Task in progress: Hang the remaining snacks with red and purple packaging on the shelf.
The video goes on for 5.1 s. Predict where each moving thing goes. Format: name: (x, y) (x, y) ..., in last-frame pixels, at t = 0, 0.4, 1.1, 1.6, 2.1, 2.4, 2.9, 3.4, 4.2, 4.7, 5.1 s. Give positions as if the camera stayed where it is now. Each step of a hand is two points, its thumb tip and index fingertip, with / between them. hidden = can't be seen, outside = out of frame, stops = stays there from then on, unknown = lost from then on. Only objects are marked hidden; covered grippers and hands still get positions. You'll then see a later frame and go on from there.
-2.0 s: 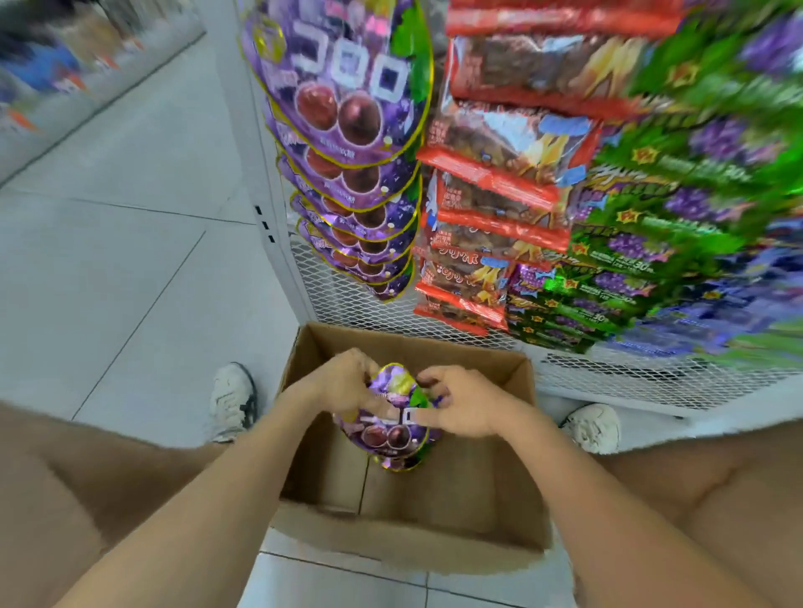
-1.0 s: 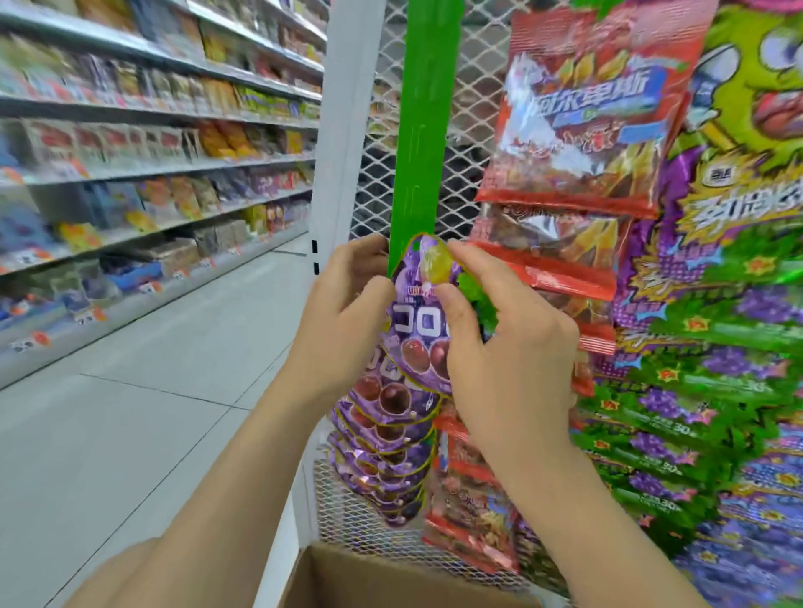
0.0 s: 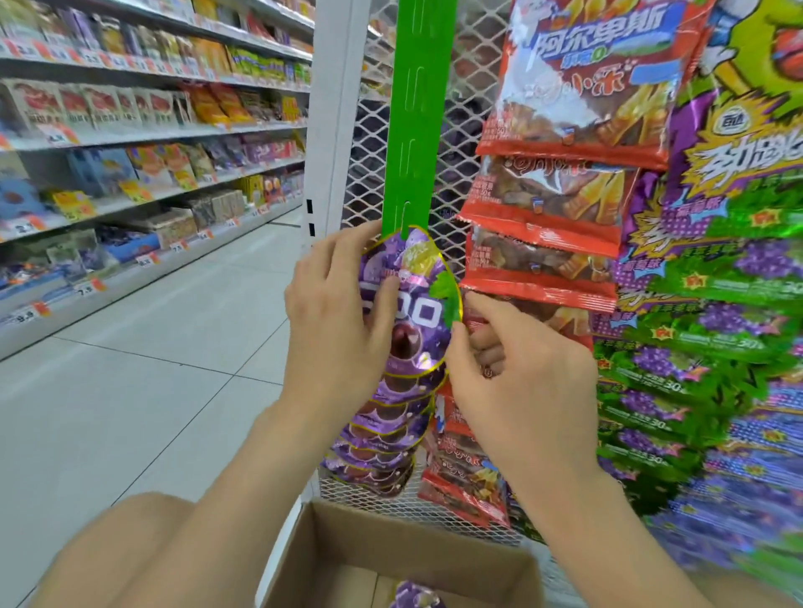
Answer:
purple grape candy pouch with yellow border: (406, 302) (382, 321) stops
violet grape-cluster candy pouch: outside outside outside outside (398, 595) (394, 574) (451, 335) (460, 242) (420, 251) (406, 256) (395, 272)
left hand: (390, 278)/(383, 231) (410, 547)/(418, 544) outside outside (385, 534)/(371, 554) (384, 480)/(388, 485) (357, 207)/(374, 169) (394, 130)/(423, 142) (419, 128)/(422, 174) (329, 282)/(347, 217) (374, 497)/(378, 486)
right hand: (466, 321)/(463, 293) (444, 576)/(448, 598) outside outside (416, 600)/(410, 584) (410, 492)/(419, 514) (483, 263)/(472, 284) (490, 158)/(472, 189) (466, 186)/(483, 226) (485, 316)/(471, 309) (434, 550)/(434, 574)

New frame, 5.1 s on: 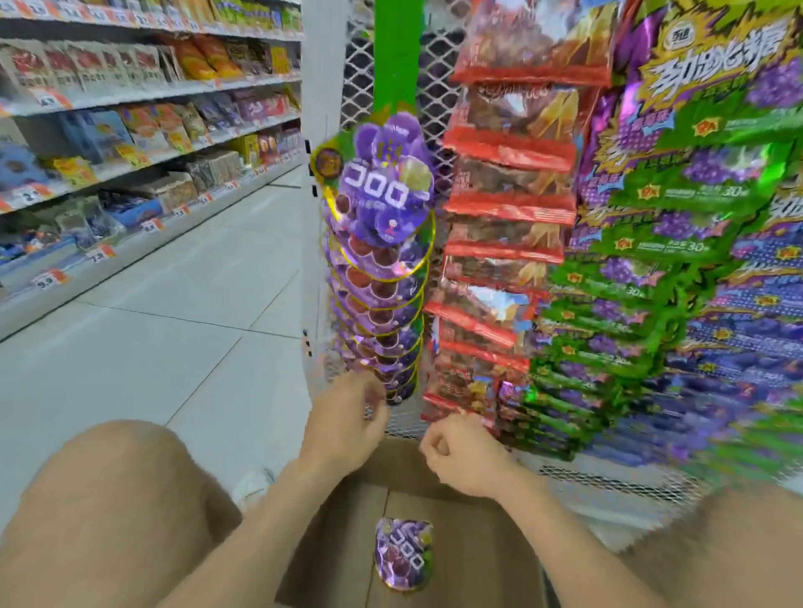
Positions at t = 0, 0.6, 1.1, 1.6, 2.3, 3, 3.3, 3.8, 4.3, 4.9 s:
purple grape candy pouch with yellow border: (404, 553) (411, 553) (418, 561) (423, 482) (427, 268) (419, 90) (412, 92) (415, 98) (415, 122) (384, 131)
left hand: (380, 406)/(382, 399) (406, 550)/(394, 531) (414, 543)/(413, 540) (418, 458)/(419, 465) (342, 169)/(359, 113) (393, 10)/(412, 20) outside/(412, 14) outside/(404, 5) outside/(415, 16) (363, 180)/(331, 112)
right hand: (433, 448)/(433, 466) (459, 538)/(466, 549) (477, 562)/(467, 569) (452, 455)/(450, 468) (444, 226)/(450, 225) outside outside outside (457, 23)/(443, 48) (432, 189)/(445, 175)

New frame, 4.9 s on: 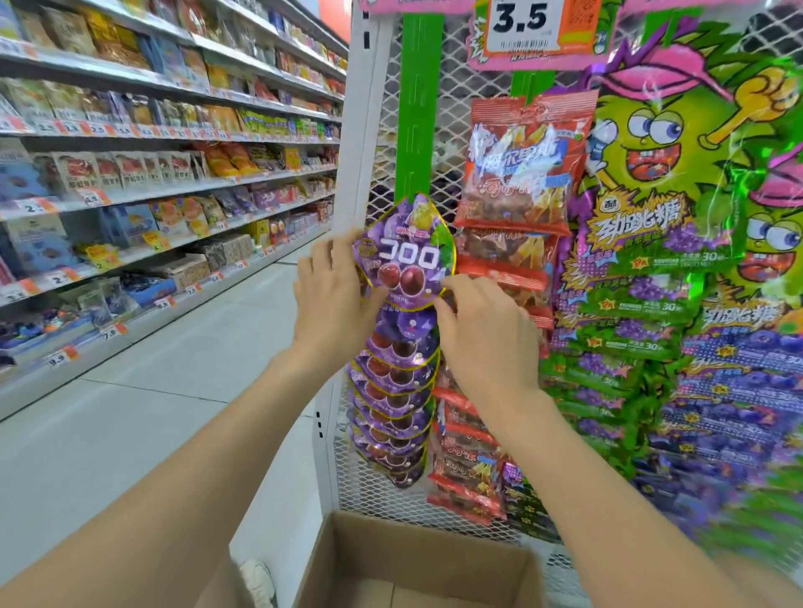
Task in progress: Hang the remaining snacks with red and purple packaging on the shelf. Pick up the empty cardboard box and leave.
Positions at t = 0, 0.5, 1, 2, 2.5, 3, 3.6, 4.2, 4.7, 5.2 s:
open brown cardboard box: (420, 570) (420, 570) (420, 570) outside outside (244, 587) outside (52, 64) (197, 77) (292, 100)
left hand: (381, 290)/(356, 240) (376, 362)/(356, 365) (374, 421)/(370, 422) outside outside outside outside outside (140, 159)/(129, 161) (254, 154)/(250, 155)
right hand: (438, 301)/(447, 291) (405, 365)/(421, 361) (461, 418)/(456, 428) outside outside outside (149, 476)/(148, 455) (237, 197)/(244, 202) (294, 159)/(297, 164) (349, 150)/(347, 145)

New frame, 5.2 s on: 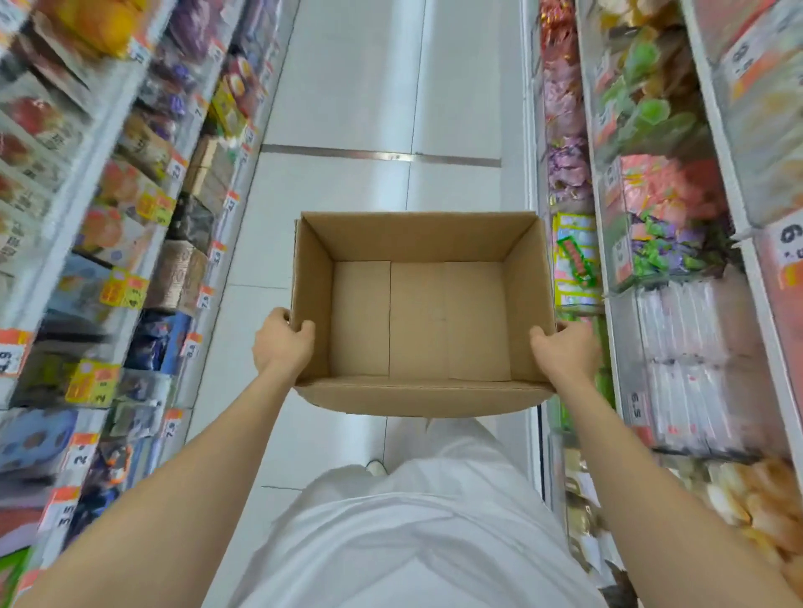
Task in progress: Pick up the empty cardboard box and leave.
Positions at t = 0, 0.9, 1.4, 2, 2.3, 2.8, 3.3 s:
open brown cardboard box: (423, 313) outside outside outside outside outside outside
left hand: (305, 327)/(298, 332) outside outside outside outside outside outside
right hand: (540, 335)/(546, 350) outside outside outside outside outside outside

